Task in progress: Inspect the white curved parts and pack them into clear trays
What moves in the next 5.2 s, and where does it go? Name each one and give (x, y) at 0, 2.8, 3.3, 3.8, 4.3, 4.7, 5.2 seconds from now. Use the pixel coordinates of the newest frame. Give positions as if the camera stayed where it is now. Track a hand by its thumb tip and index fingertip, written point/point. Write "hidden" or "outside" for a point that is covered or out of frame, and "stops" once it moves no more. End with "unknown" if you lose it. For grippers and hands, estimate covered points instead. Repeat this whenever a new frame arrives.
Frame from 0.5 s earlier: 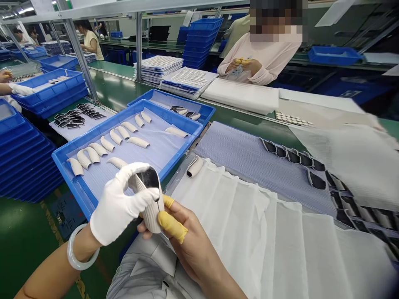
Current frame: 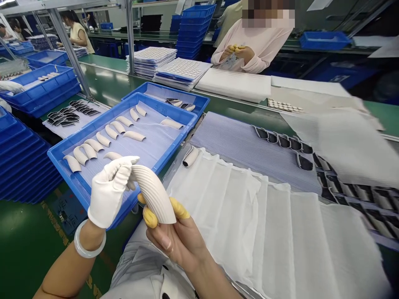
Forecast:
white curved shell with black interior: hidden hidden hidden (356, 191) (231, 166) (178, 183) (177, 181)
white ribbed curved shell: (171, 123) (171, 123) (171, 123) (171, 123) (180, 138) (169, 195) (170, 191)

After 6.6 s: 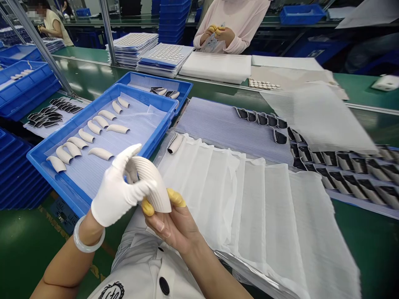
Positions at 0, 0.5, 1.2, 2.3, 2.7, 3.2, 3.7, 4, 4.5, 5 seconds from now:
white curved shell with black interior: hidden hidden hidden (148, 186) (150, 186) (153, 187) (152, 191) (152, 194) (152, 197) (150, 183)
white ribbed curved shell: (153, 184) (158, 189) (158, 187) (141, 188) (143, 189) (146, 191) (153, 188) (154, 195) (146, 202) (144, 186)
left hand: (151, 177)/(138, 146) (138, 152)/(142, 154) (149, 160)/(142, 161) (136, 156)/(141, 161) (139, 155)/(138, 164) (151, 168)/(143, 161) (157, 186)/(151, 154) (151, 171)/(149, 159) (147, 158)/(138, 170) (144, 162)/(146, 153)
right hand: (161, 186)/(145, 199) (163, 191)/(144, 199) (163, 192)/(145, 198) (146, 199)/(139, 185) (150, 198)/(140, 195) (154, 193)/(141, 202) (165, 188)/(146, 204) (164, 191)/(142, 202) (148, 204)/(137, 201) (158, 189)/(146, 189)

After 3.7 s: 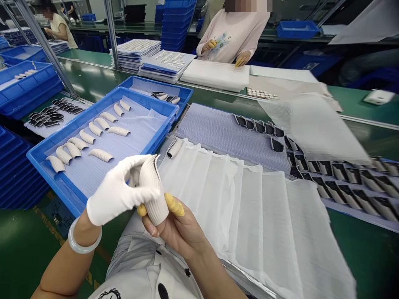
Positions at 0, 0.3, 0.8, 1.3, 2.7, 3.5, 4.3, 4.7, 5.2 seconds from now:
white curved shell with black interior: (152, 194) (152, 197) (152, 200) (150, 186) (174, 172) (172, 157) (168, 162) (166, 163) (164, 164)
white ribbed curved shell: (153, 191) (153, 198) (145, 205) (144, 188) (168, 173) (167, 156) (165, 160) stops
left hand: (157, 189)/(151, 157) (152, 174)/(150, 162) (148, 161)/(139, 172) (144, 165)/(147, 156) (172, 153)/(167, 153) (176, 147)/(175, 145) (176, 155)/(173, 153) (160, 127)/(160, 128) (97, 142)/(96, 142)
right hand: (165, 191)/(145, 207) (164, 194)/(141, 205) (147, 207)/(136, 203) (158, 192)/(145, 192) (171, 181)/(180, 184) (147, 184)/(151, 176) (165, 176)/(162, 173) (162, 172)/(160, 166) (153, 147)/(152, 143)

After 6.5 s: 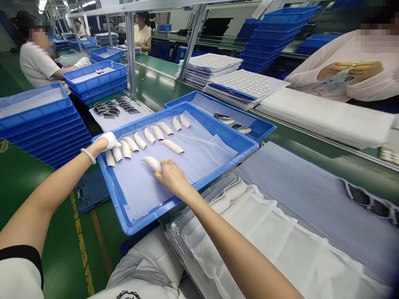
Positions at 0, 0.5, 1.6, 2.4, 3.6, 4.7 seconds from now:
white ribbed curved shell: (153, 164) (172, 199) (201, 238) (197, 256) (206, 253) (234, 250)
white ribbed curved shell: (117, 152) (159, 191) (203, 251) (199, 266) (198, 259) (235, 262)
left hand: (124, 140)/(118, 144) (168, 169)/(161, 174) (192, 193)/(189, 192) (190, 190)/(181, 196) (198, 187)/(190, 191) (206, 197)/(202, 192)
right hand: (159, 173)/(160, 168) (171, 209)/(161, 202) (181, 259)/(177, 224) (168, 289)/(180, 260) (208, 240)/(196, 234) (217, 255)/(186, 235)

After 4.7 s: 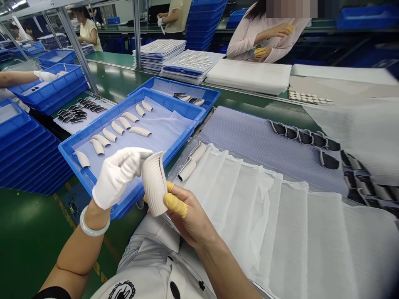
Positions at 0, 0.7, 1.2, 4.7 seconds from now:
white ribbed curved shell: (160, 180) (166, 181) (162, 184) (188, 178)
white ribbed curved shell: hidden hidden (168, 192) (336, 164)
white ribbed curved shell: (110, 135) (110, 135) (110, 135) (128, 144)
left hand: (146, 155)/(151, 155) (166, 184)/(160, 156) (154, 157)/(155, 158) (127, 129)/(123, 135)
right hand: (163, 194)/(147, 193) (177, 188)/(156, 200) (169, 187)/(149, 195) (182, 186)/(179, 179)

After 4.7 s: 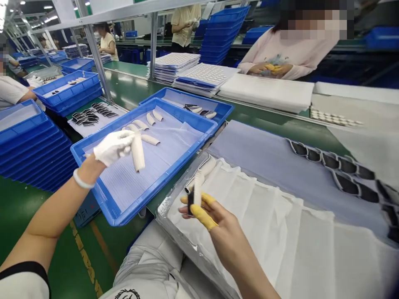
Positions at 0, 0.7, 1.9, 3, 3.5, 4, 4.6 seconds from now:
white ribbed curved shell: (196, 193) (164, 204) (157, 213) (158, 214) (170, 206) (175, 201) (180, 203)
white ribbed curved shell: (137, 151) (161, 203) (152, 216) (155, 216) (168, 210) (176, 205) (182, 208)
left hand: (139, 138)/(134, 142) (166, 189)/(161, 175) (161, 175)/(154, 175) (168, 178)/(164, 182) (168, 170)/(163, 170) (163, 169)/(167, 171) (168, 181)/(171, 172)
right hand: (190, 201)/(187, 193) (158, 216)/(156, 200) (145, 255)/(153, 201) (173, 212)/(169, 231) (177, 206)/(170, 193) (181, 214)/(161, 197) (191, 210)/(166, 214)

